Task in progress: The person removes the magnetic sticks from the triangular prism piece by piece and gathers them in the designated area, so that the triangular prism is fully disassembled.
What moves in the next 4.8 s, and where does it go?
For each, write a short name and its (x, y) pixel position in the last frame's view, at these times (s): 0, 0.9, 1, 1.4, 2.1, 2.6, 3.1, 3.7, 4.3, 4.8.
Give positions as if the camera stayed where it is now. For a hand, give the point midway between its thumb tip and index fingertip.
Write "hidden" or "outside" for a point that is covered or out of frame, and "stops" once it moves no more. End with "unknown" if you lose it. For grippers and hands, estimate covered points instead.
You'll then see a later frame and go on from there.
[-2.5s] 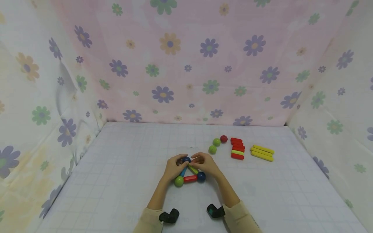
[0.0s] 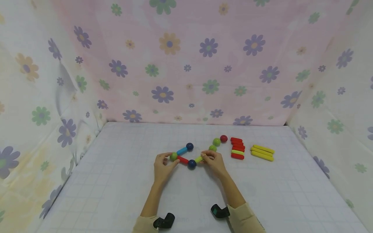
short lime-green magnetic stick: (199, 159) (195, 160) (195, 160) (195, 161) (194, 161) (196, 159) (202, 157) (228, 160) (237, 162) (237, 160)
short red magnetic stick: (183, 161) (177, 153) (177, 153) (176, 153) (176, 154) (176, 153) (176, 154) (176, 154) (177, 156) (178, 158)
green magnetic ball: (174, 157) (172, 149) (172, 149) (171, 149) (170, 150) (170, 149) (170, 150) (171, 150) (171, 152) (172, 153)
dark blue magnetic ball: (192, 164) (184, 161) (184, 161) (184, 161) (184, 161) (185, 161) (185, 162) (185, 162) (186, 164) (186, 166)
left hand: (179, 157) (190, 161) (190, 161) (190, 161) (189, 161) (189, 161) (189, 162) (189, 162) (191, 164) (191, 166)
right hand: (205, 155) (200, 161) (200, 161) (200, 162) (199, 163) (200, 161) (207, 158) (235, 161) (244, 162) (245, 160)

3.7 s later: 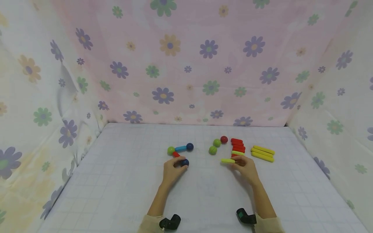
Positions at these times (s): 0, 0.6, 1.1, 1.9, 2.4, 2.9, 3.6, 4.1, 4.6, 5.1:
short lime-green magnetic stick: (228, 161) (237, 163) stops
light blue magnetic stick: (181, 149) (182, 150) (183, 152) (186, 157) (188, 160) (189, 162) stops
short red magnetic stick: (176, 155) (177, 157) (178, 159) (181, 164) (187, 171) (187, 173) (186, 174) stops
green magnetic ball: (171, 151) (172, 152) (173, 154) (176, 159) (178, 161) (178, 164) stops
dark blue magnetic ball: (190, 147) (191, 148) (192, 150) (195, 155) (197, 157) (199, 160) (199, 161) (200, 161) (205, 160) (211, 159)
dark blue magnetic ball: (185, 163) (186, 165) (187, 167) (190, 173) (193, 177) (192, 179) (193, 181) stops
left hand: (190, 163) (191, 165) (192, 167) (195, 173) (188, 166) stops
right hand: (235, 162) (244, 163) (245, 161) (229, 160) (202, 158) (200, 160) (200, 162) (200, 162) (207, 160) (214, 158)

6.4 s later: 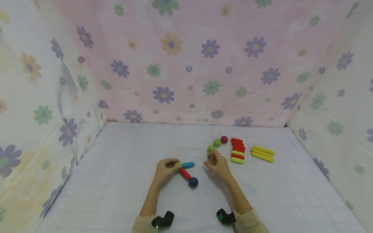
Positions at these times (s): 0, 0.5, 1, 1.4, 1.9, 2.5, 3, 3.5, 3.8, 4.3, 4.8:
light blue magnetic stick: (188, 165) (190, 166) (191, 166) (192, 165) (193, 164) (214, 167) (233, 168) (237, 167) (238, 165) (238, 164) hidden
right hand: (209, 160) (195, 165) (194, 166) (195, 167) (196, 165) (218, 168) (237, 167) (242, 167) (244, 166) (245, 163) (226, 163)

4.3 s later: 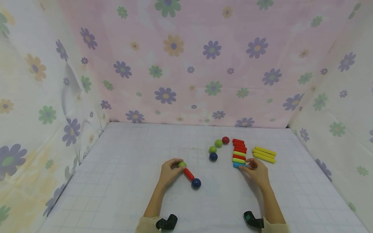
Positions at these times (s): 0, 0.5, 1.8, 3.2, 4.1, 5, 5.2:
short red magnetic stick: (189, 175) (190, 173) (192, 170) stops
dark blue magnetic ball: (196, 183) (198, 181) (203, 172) (205, 166) (222, 165) (211, 155) (211, 155)
right hand: (247, 164) (228, 164) (204, 172) (203, 167) (223, 165) (207, 167) (201, 168)

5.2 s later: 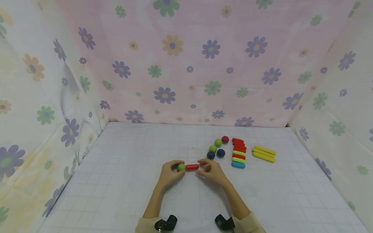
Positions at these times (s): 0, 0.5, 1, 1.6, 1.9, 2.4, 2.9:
short red magnetic stick: (192, 167) (193, 166) (193, 168) (202, 169) (217, 170) (235, 171) (236, 169)
green magnetic ball: (181, 168) (182, 167) (182, 167) (182, 167) (182, 167) (186, 165) (197, 159)
left hand: (188, 167) (188, 168) (188, 168) (188, 168) (188, 168) (192, 166) (203, 160)
right hand: (201, 168) (196, 167) (196, 170) (204, 171) (220, 172) (237, 172) (241, 171)

